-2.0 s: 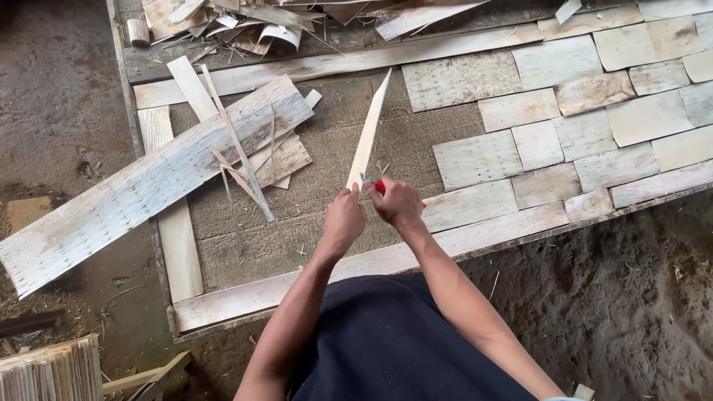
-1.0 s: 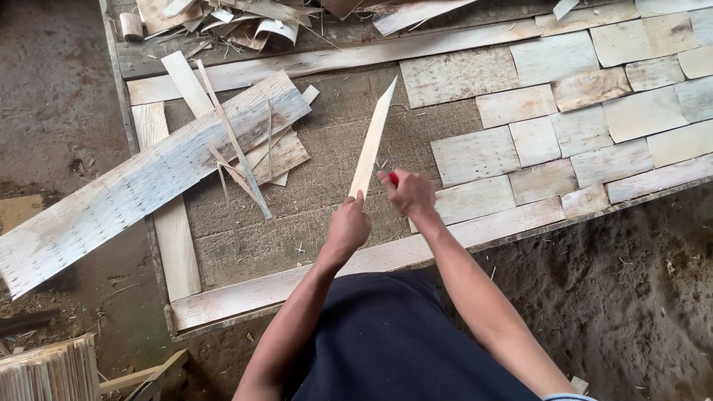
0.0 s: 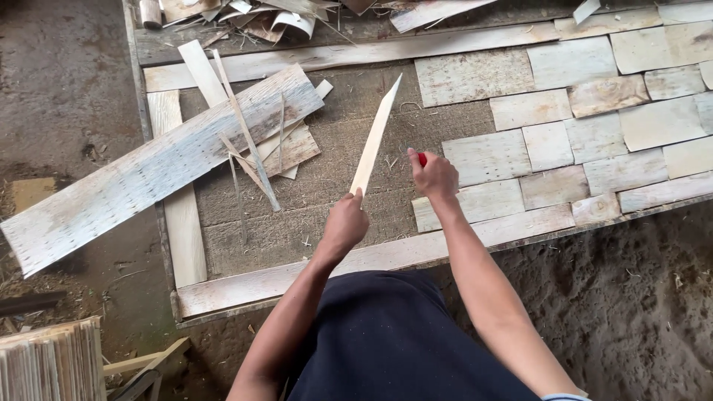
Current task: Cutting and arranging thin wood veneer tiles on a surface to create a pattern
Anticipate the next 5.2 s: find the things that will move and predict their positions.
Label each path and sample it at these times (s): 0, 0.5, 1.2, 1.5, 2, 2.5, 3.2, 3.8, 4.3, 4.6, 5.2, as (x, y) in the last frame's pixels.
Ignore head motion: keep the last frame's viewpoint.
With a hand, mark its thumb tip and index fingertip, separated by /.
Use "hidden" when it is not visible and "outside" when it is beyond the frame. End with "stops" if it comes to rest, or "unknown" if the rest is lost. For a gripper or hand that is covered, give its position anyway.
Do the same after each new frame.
red utility knife: (422, 159) (392, 191) (395, 189) (393, 187) (413, 161) (395, 186) (397, 188) (396, 176) (404, 176) (399, 174) (413, 169)
pale veneer strip with blue-grey corner: (373, 143) (378, 140) (381, 143) (380, 140) (377, 145) (378, 141) (377, 141) (376, 142) (377, 146) (378, 145) (372, 161)
left hand: (361, 213)/(362, 194) (367, 204)/(370, 185) (372, 207)/(374, 189) (371, 205)/(374, 187) (371, 209)/(371, 191) (370, 208)/(372, 190) (372, 206)/(374, 186) (373, 203)/(376, 183) (377, 205)/(379, 186) (377, 204)/(378, 185) (372, 217)/(381, 189)
right hand: (403, 156)/(414, 173) (378, 188)/(395, 200) (381, 184)/(398, 202) (380, 184)/(396, 197) (397, 159)/(408, 176) (384, 182)/(399, 195) (382, 183)/(398, 199) (383, 173)/(398, 185) (390, 171)/(404, 189) (387, 172)/(402, 185) (399, 156)/(399, 166)

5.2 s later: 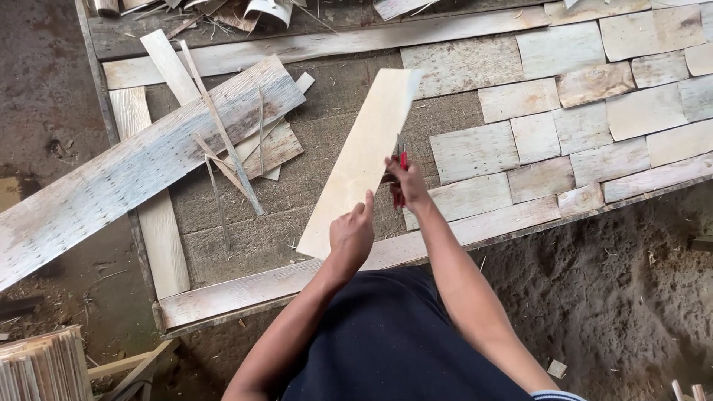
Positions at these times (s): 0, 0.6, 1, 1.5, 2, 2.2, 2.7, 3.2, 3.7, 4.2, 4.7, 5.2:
red utility knife: (401, 169) (399, 193) (491, 195) (532, 180) (515, 146) (512, 118) (501, 108) (501, 108) (501, 107) (508, 111) (494, 161) (459, 238)
pale veneer strip with blue-grey corner: (359, 164) (376, 162) (383, 177) (428, 180) (424, 141) (425, 122) (414, 111) (414, 111) (412, 114) (412, 111) (401, 128) (385, 154)
left hand: (360, 223)/(369, 194) (343, 241)/(346, 200) (326, 231)/(325, 208) (342, 198)/(329, 185) (369, 162)/(332, 142) (384, 150)/(340, 125) (377, 139)/(336, 114) (376, 139)/(336, 116) (368, 142)/(331, 122) (353, 140)/(325, 118) (329, 150)/(305, 146) (373, 174)/(360, 162)
right hand: (386, 157)/(387, 166) (378, 187)/(390, 197) (476, 176)/(477, 169) (522, 163)/(528, 162) (503, 148)/(504, 144) (503, 122)/(500, 120) (492, 114)/(489, 113) (492, 114)/(488, 113) (493, 114)/(489, 113) (491, 110)/(493, 110) (478, 155)/(481, 149) (438, 222)/(445, 226)

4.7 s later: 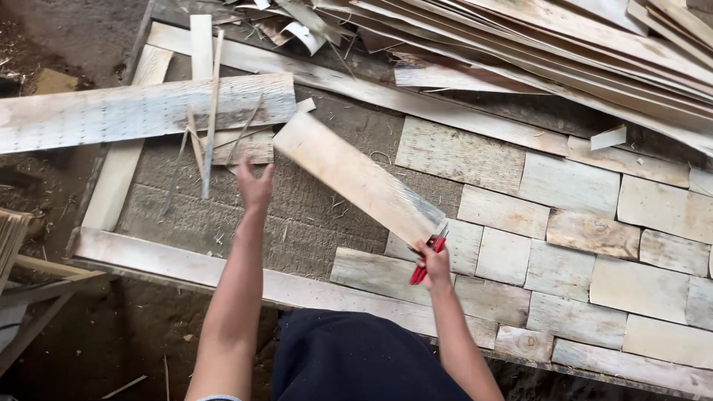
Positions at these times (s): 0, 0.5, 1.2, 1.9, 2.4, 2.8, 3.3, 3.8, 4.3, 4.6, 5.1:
red utility knife: (430, 255) (345, 309) (313, 273) (300, 236) (316, 231) (337, 207) (336, 141) (329, 140) (326, 157) (325, 163) (335, 164)
pale veneer strip with blue-grey corner: (359, 182) (327, 197) (304, 172) (270, 151) (295, 191) (294, 181) (299, 181) stops
left hand: (279, 168)/(259, 155) (313, 210)/(310, 194) (268, 198)/(273, 177) (258, 130)/(254, 133) (289, 174)/(286, 150) (300, 176)/(306, 153) (307, 189)/(319, 160) stops
right hand: (417, 242)/(425, 238) (335, 283)/(339, 291) (299, 256)/(310, 251) (274, 210)/(286, 207) (299, 214)/(312, 211) (316, 201)/(330, 203) (323, 146)/(335, 153) (317, 149)/(330, 152) (314, 166)/(326, 168) (312, 170)/(323, 174) (323, 163)/(329, 172)

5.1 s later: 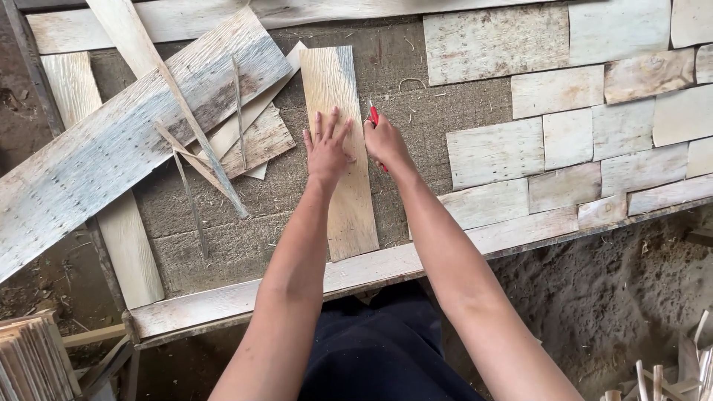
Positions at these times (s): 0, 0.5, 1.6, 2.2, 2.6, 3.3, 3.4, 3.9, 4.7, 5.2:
red utility knife: (375, 120) (365, 114) (364, 109) (366, 130) (366, 144) (367, 164) (368, 163) (367, 177) (372, 197) (376, 224)
left hand: (352, 159)/(351, 123) (352, 157)/(350, 122) (352, 156)/(350, 121) (351, 157)/(350, 121) (352, 158)/(351, 121) (352, 157)/(351, 127) (354, 160)/(355, 137) (349, 161)/(354, 136) (353, 185)/(359, 163) (359, 186)/(360, 164)
right hand: (364, 126)/(369, 132) (360, 124)/(368, 124) (355, 120)/(365, 121) (358, 138)/(366, 139) (354, 161)/(364, 161) (360, 177)/(368, 178) (360, 176)/(368, 177) (362, 190)/(371, 189) (366, 213)/(373, 209) (370, 236)/(379, 230)

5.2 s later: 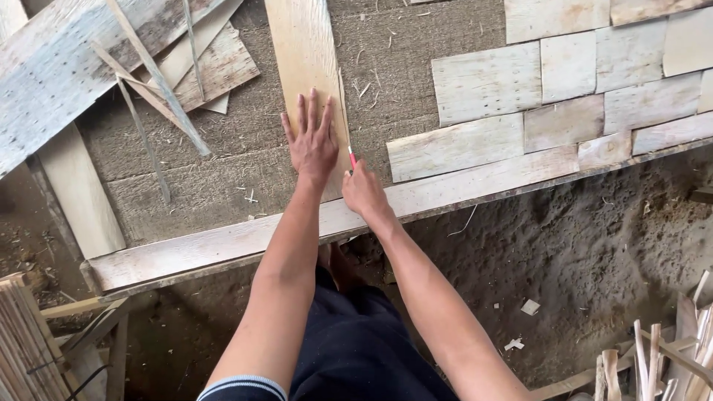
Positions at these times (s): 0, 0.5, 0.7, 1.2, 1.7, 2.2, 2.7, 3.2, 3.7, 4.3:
red utility knife: (353, 162) (363, 189) (365, 197) (378, 175) (375, 148) (357, 123) (366, 146) (366, 148) (427, 158) (390, 117)
pale veneer strip with blue-grey corner: (310, 80) (314, 81) (315, 81) (313, 82) (309, 78) (311, 81) (310, 84) (318, 82) (352, 99) (348, 51)
thin veneer sliver: (343, 109) (343, 109) (343, 109) (343, 109) (369, 112) (244, 79) stops
left hand: (333, 119)/(334, 95) (332, 123)/(333, 96) (336, 121)/(333, 94) (308, 132)/(318, 107) (316, 125)/(323, 109) (311, 134)/(322, 113) (289, 124)/(283, 107) (294, 134)/(288, 111) (330, 84)/(333, 85) (332, 64)/(310, 32)
right hand: (346, 173)/(357, 169) (352, 205)/(361, 203) (358, 212)/(366, 211) (362, 193)/(371, 198) (361, 159)/(367, 161) (334, 141)/(346, 139) (350, 162)/(356, 159) (343, 158)/(353, 151) (423, 136)/(407, 128) (363, 121)/(375, 118)

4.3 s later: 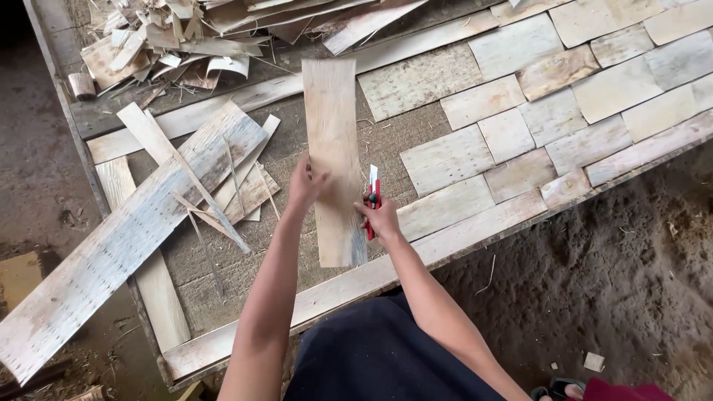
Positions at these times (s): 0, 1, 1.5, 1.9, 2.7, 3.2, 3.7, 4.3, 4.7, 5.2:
red utility knife: (373, 198) (351, 159) (350, 168) (355, 190) (363, 218) (361, 186) (351, 174) (359, 203) (362, 217) (370, 239)
left hand: (327, 173)/(309, 156) (343, 205)/(339, 174) (344, 206)/(339, 176) (342, 206)/(340, 174) (342, 205)/(339, 178) (348, 224)/(344, 194) stops
right hand: (354, 204)/(363, 201) (347, 167)/(354, 168) (342, 180)/(351, 179) (348, 200)/(357, 199) (355, 230)/(364, 230) (351, 195)/(361, 197) (343, 184)/(353, 184) (351, 214)/(360, 213) (354, 230)/(363, 229) (363, 249)/(371, 250)

